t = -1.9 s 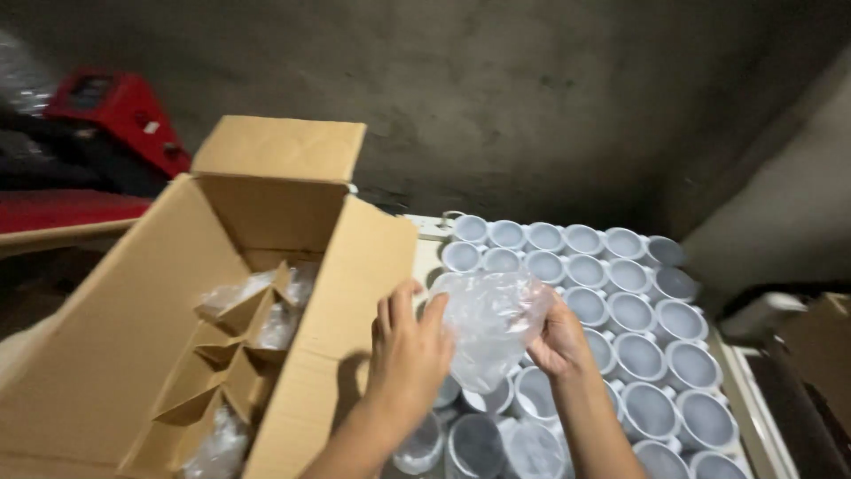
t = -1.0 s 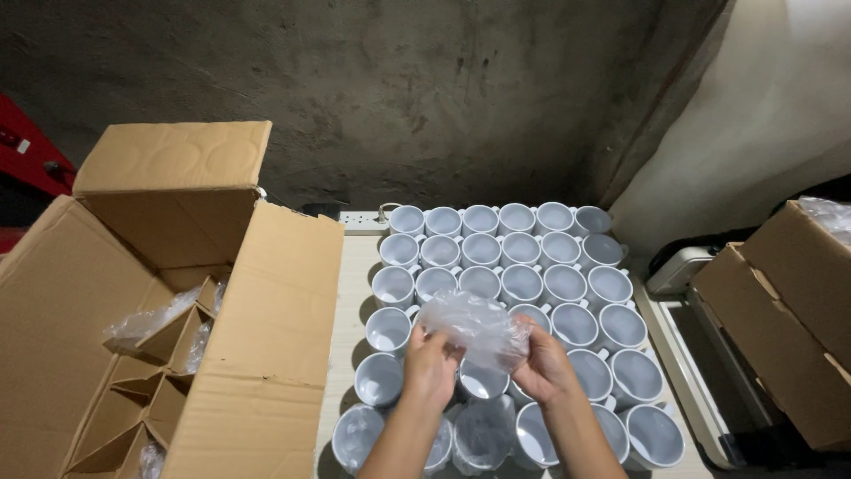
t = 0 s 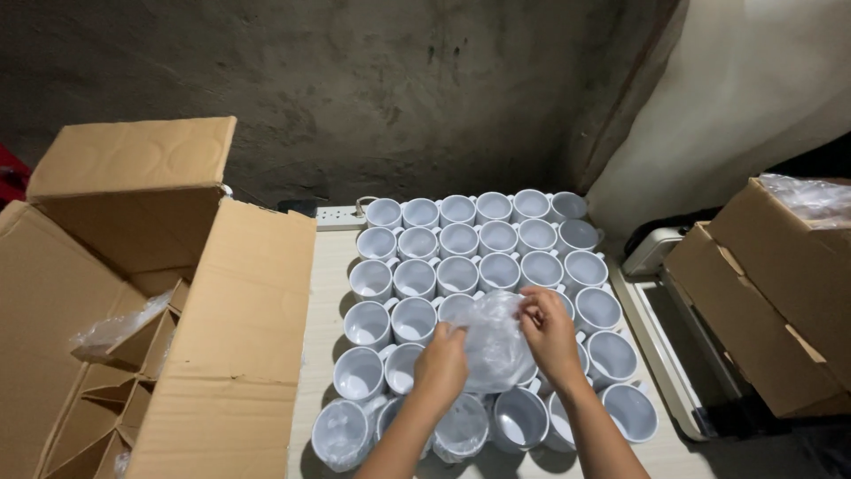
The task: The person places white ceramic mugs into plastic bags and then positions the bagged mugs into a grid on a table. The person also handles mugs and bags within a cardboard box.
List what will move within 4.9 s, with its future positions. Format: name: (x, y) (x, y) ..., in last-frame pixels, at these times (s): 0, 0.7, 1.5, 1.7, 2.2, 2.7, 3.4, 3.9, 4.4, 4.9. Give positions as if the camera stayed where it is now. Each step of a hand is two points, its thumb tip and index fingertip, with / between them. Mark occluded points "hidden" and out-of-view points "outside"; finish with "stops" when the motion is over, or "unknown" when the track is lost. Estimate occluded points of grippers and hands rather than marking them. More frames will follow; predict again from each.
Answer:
left hand: (461, 352)/(466, 328) (472, 338)/(457, 291) (462, 353)/(468, 323) (463, 356)/(461, 323) (450, 342)/(438, 293) (445, 350)/(441, 326) (458, 357)/(443, 312) (453, 351)/(439, 321) stops
right hand: (521, 316)/(520, 306) (507, 326)/(515, 321) (532, 331)/(520, 319) (519, 322)/(530, 308) (537, 344)/(524, 302) (531, 341)/(525, 313) (532, 348)/(541, 319) (551, 360)/(549, 356) (525, 401)/(531, 392) (521, 407)/(522, 396)

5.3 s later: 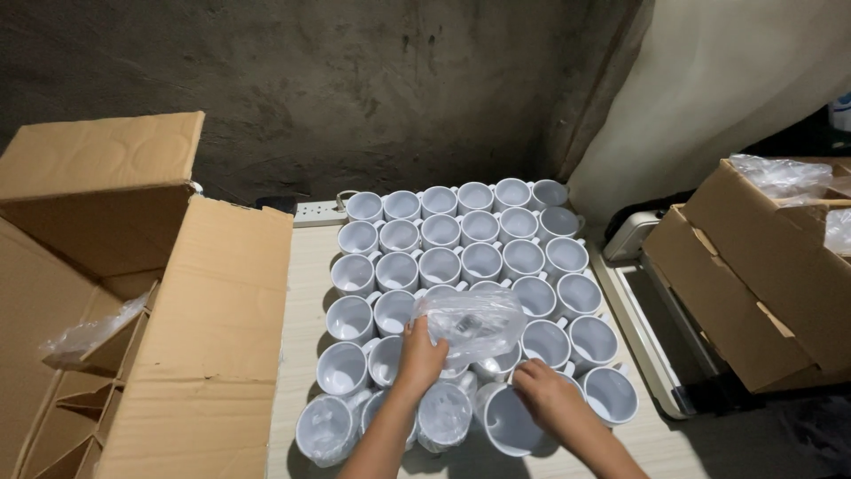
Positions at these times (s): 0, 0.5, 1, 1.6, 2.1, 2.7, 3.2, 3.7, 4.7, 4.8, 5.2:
clear plastic bag: (471, 323) (479, 317) (481, 308) (473, 345) (478, 303) (468, 304) (464, 319) (464, 311) stops
white ceramic mug: (512, 419) (504, 386) (501, 348) (499, 332) (486, 340) (462, 331) (456, 333) (463, 330) (464, 312) (469, 308) (468, 305)
left hand: (442, 339)/(426, 311) (449, 340)/(429, 300) (449, 318)/(470, 314) (461, 353)/(453, 313) (484, 346)/(459, 305) (440, 345)/(433, 308) (436, 338)/(430, 304) (438, 330)/(442, 296) (435, 333)/(445, 315) (433, 333)/(446, 315) (442, 335)/(451, 323)
right hand: (519, 392)/(516, 380) (533, 356)/(528, 343) (540, 323)/(535, 323) (540, 311)/(541, 320) (505, 324)/(512, 316) (506, 291)/(512, 270) (496, 309)/(494, 298) (480, 324)/(496, 298) (483, 300)/(486, 291) stops

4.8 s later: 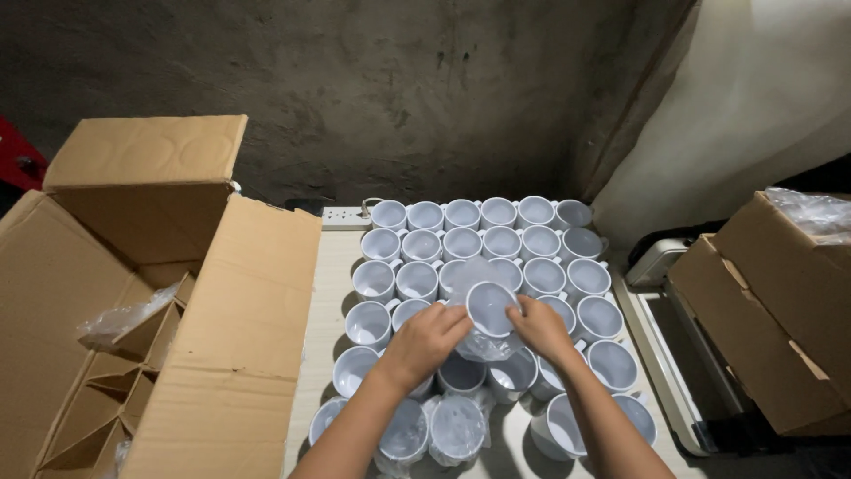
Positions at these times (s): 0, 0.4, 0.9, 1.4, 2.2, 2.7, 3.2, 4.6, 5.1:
clear plastic bag: (485, 321) (483, 317) (472, 315) (474, 317) (468, 320) (475, 322) (485, 329) (485, 325) (479, 324)
white ceramic mug: (489, 317) (489, 313) (478, 316) (473, 321) (464, 320) (472, 321) (484, 327) stops
left hand: (453, 338)/(468, 321) (463, 340)/(472, 329) (470, 321)/(440, 285) (454, 320)/(451, 301) (442, 309)/(454, 309) (449, 313)/(456, 299) (477, 324)/(482, 318) (479, 353)/(475, 347) (475, 348)/(478, 343)
right hand: (508, 309)/(512, 300) (504, 305)/(507, 301) (498, 307)/(502, 296) (506, 282)/(501, 290) (481, 354)/(492, 301) (503, 328)/(504, 312) (512, 335)/(512, 321) (488, 360)/(483, 334) (488, 352)/(488, 345)

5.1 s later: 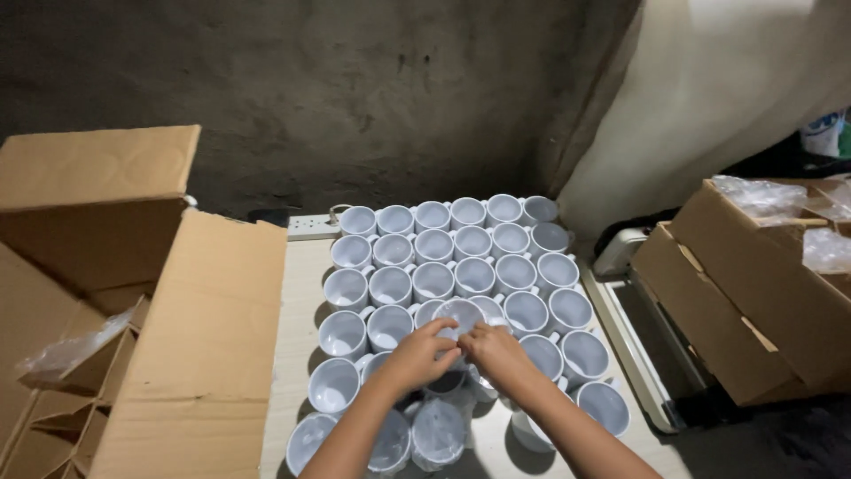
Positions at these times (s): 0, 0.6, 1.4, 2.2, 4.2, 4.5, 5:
clear plastic bag: (459, 329) (492, 344) (508, 421) (501, 415) stops
white ceramic mug: (459, 329) (489, 344) (507, 419) (500, 414) stops
white ceramic mug: (533, 428) (533, 428) (533, 428) (533, 428) (559, 397) (510, 369) (466, 330)
left hand: (456, 354)/(458, 348) (488, 385)/(475, 309) (475, 399)/(477, 388) (471, 395)/(472, 395) (564, 458)/(551, 449) (513, 398)/(504, 389) (456, 354)/(458, 355)
right hand: (470, 356)/(469, 349) (506, 384)/(502, 376) (536, 444)/(530, 439) (523, 424)/(520, 424) (545, 370)/(540, 356) (510, 340)/(516, 339) (476, 310)/(487, 312)

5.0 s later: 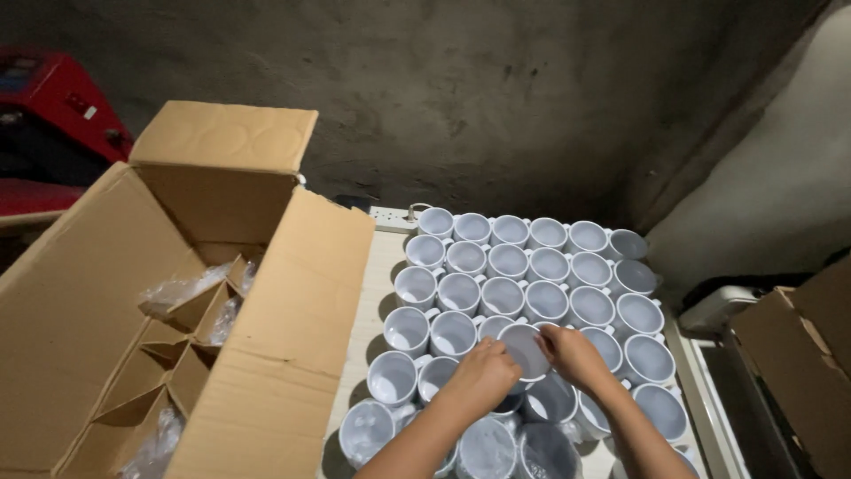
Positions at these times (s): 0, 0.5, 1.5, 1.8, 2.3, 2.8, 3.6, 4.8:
white ceramic mug: (523, 357) (512, 360) hidden hidden hidden hidden (484, 366) (484, 366)
clear plastic bag: (183, 289) (183, 289) (204, 284) (216, 280) (222, 240) (423, 280) (493, 336) (430, 304)
left hand: (506, 378)/(508, 379) (497, 355)/(509, 326) (185, 312)/(186, 309) (202, 305)/(205, 304) (214, 236)/(230, 234) (401, 300)/(376, 297) (422, 310)/(439, 310) (400, 309)/(402, 305)
right hand: (534, 337)/(544, 341) (520, 332)/(535, 303) (205, 304)/(218, 296) (216, 295)/(231, 285) (250, 193)/(240, 220) (459, 265)/(454, 261) (568, 346)/(573, 330) (454, 334)/(460, 310)

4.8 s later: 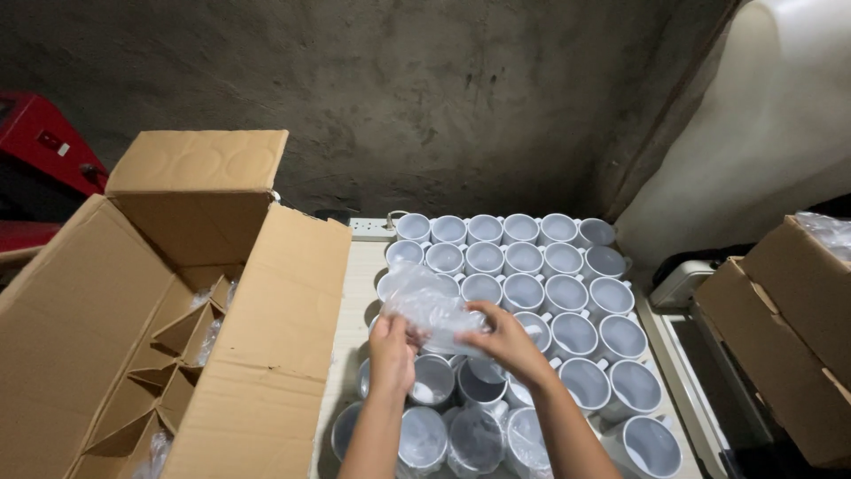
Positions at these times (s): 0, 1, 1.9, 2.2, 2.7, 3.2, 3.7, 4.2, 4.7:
white ceramic mug: (488, 359) (488, 359) (490, 349) (523, 343) (522, 313) (531, 324) (532, 348) (548, 316) (541, 321)
clear plastic bag: (432, 309) (466, 308) (451, 300) (460, 300) (489, 277) (502, 293) (515, 291) (523, 288) (529, 292)
left hand: (404, 317)/(406, 313) (454, 310)/(418, 272) (424, 310)/(429, 286) (420, 315)/(428, 284) (492, 319)/(489, 280) (483, 311)/(494, 287) (509, 302)/(528, 284) (506, 325)/(508, 299) (536, 320)/(541, 306)
right hand: (458, 335)/(463, 311) (516, 307)/(503, 286) (503, 331)/(516, 331) (540, 330)/(546, 329) (544, 309)/(535, 305) (557, 307)/(547, 290) (546, 327)/(529, 315) (568, 302)/(562, 293) (555, 308)/(563, 311)

